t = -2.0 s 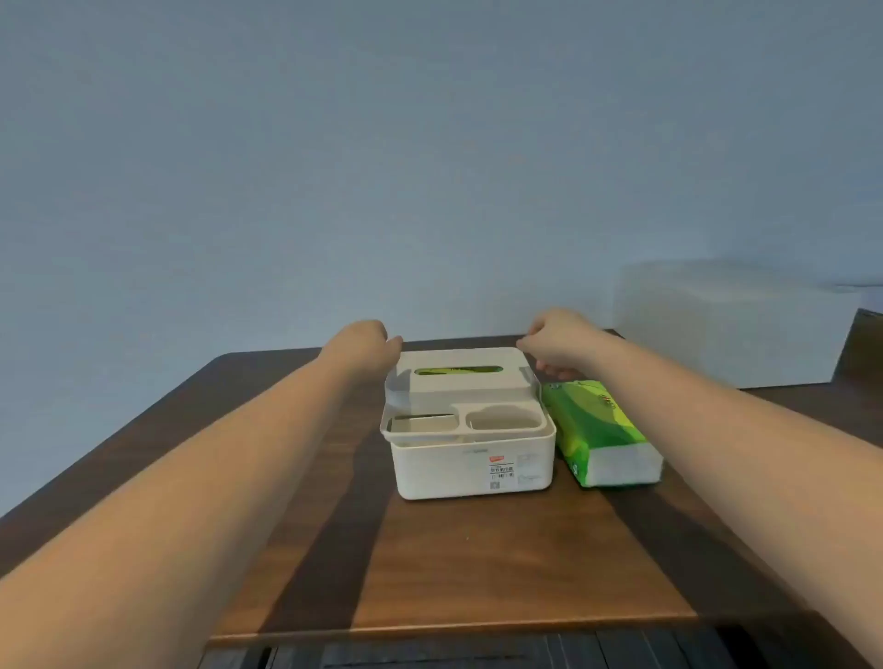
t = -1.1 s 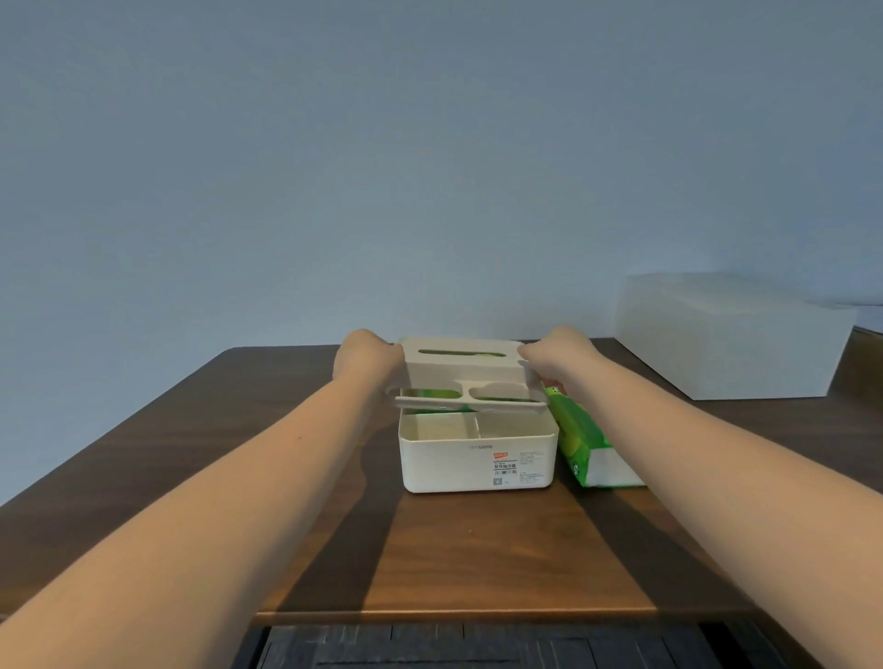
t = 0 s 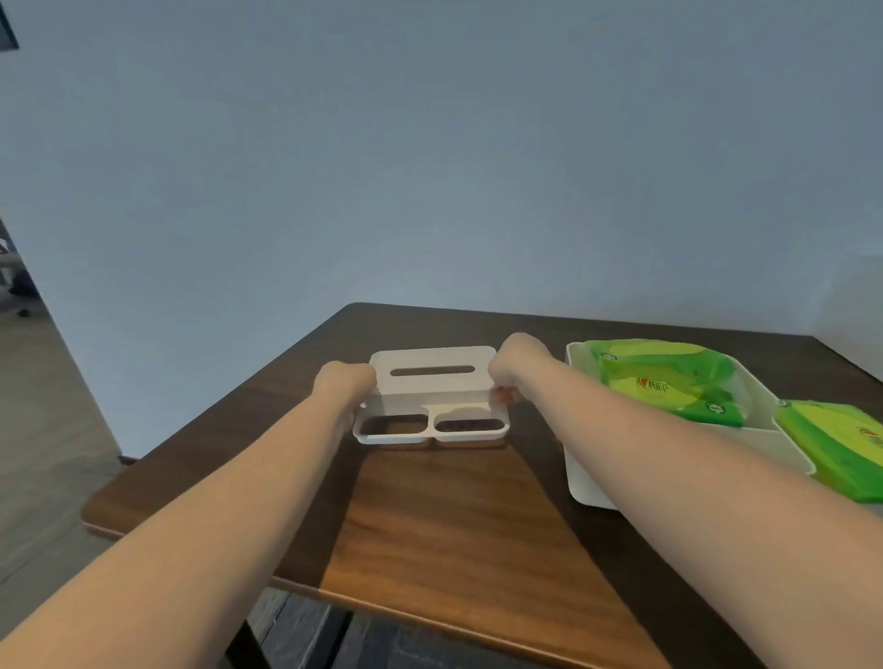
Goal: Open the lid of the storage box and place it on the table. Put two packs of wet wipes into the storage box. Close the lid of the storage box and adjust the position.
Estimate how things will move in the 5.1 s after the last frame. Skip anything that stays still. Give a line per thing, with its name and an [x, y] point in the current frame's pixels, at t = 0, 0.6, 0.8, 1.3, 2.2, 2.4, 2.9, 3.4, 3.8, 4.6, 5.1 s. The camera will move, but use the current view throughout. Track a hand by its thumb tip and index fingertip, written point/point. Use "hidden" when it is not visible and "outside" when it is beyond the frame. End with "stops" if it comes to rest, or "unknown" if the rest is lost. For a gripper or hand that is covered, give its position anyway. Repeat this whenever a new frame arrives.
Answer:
white slotted box lid: [432, 395] [439, 401] [475, 399] [475, 399] [475, 399] [475, 399] [475, 399] [475, 399] [475, 399] [435, 399] [451, 358]
flattened green wipes pack: [662, 379] [662, 379] [662, 379] [662, 379] [598, 273] [580, 291] [550, 341] [563, 347] stops
full green wipes pack: [837, 444] [837, 444] [837, 444] [837, 444] [825, 349] [815, 292] [696, 358] [688, 382] stops
left hand: [364, 384]/[365, 385] [390, 362]/[396, 360] [438, 345]/[444, 349] [619, 359]/[590, 329] [537, 279]/[543, 284] [519, 303]/[538, 313] [512, 347]/[517, 339] [515, 343]/[514, 338] [481, 337]/[480, 331] [392, 372]/[381, 368] [388, 335]/[386, 329]
right hand: [503, 382]/[504, 388] [508, 367]/[510, 384] [547, 344]/[540, 357] [783, 398]/[813, 373] [785, 330]/[817, 292] [744, 275]/[779, 212] [642, 370]/[608, 303] [633, 407]/[586, 342] [603, 340]/[590, 311] [471, 386]/[484, 364] [500, 330]/[505, 329]

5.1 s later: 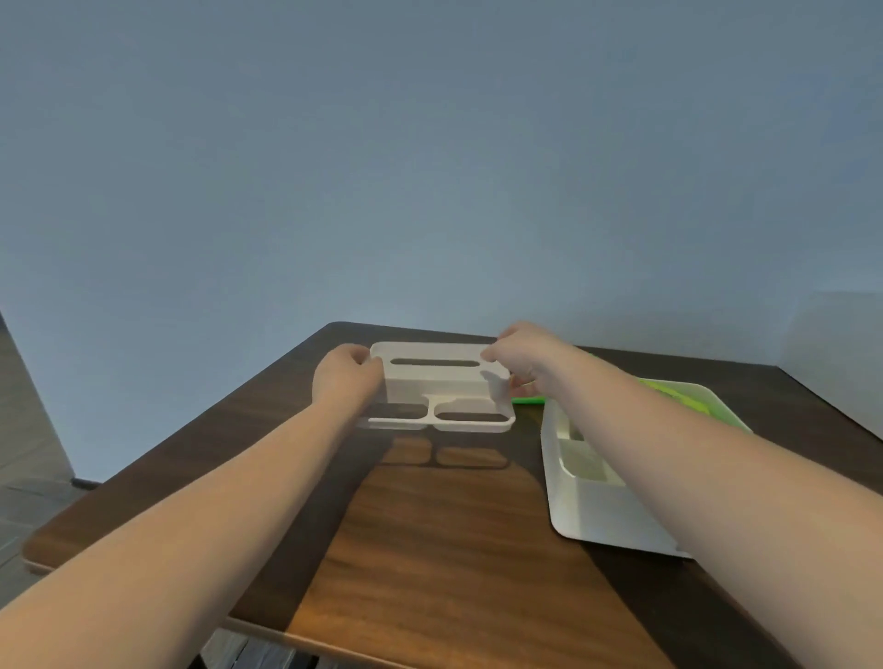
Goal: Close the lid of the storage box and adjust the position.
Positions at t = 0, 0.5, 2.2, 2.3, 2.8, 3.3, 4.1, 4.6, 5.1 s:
white slotted box lid: [436, 385] [668, 373] [691, 432] [701, 432] [749, 459] [750, 465] [854, 420] [837, 351] [814, 327]
white storage box: [628, 480] [628, 480] [628, 480] [628, 480] [642, 495] [639, 494] [709, 464] [766, 406] [770, 378]
full green wipes pack: [676, 399] [676, 399] [676, 399] [676, 399] [676, 399] [676, 399] [773, 387] [797, 338] [788, 321]
left hand: [372, 359]/[369, 352] [518, 333]/[505, 318] [553, 379]/[553, 363] [552, 386]/[559, 375] [572, 428]/[589, 434] [562, 437]/[579, 456] [640, 414]/[638, 438] [703, 366]/[699, 384] [708, 344]/[707, 364]
right hand: [485, 356]/[490, 356] [676, 331]/[682, 326] [725, 412]/[705, 409] [734, 414]/[709, 417] [752, 426]/[730, 461] [755, 451]/[728, 465] [806, 485]/[809, 475] [868, 409]/[851, 399] [859, 373]/[850, 370]

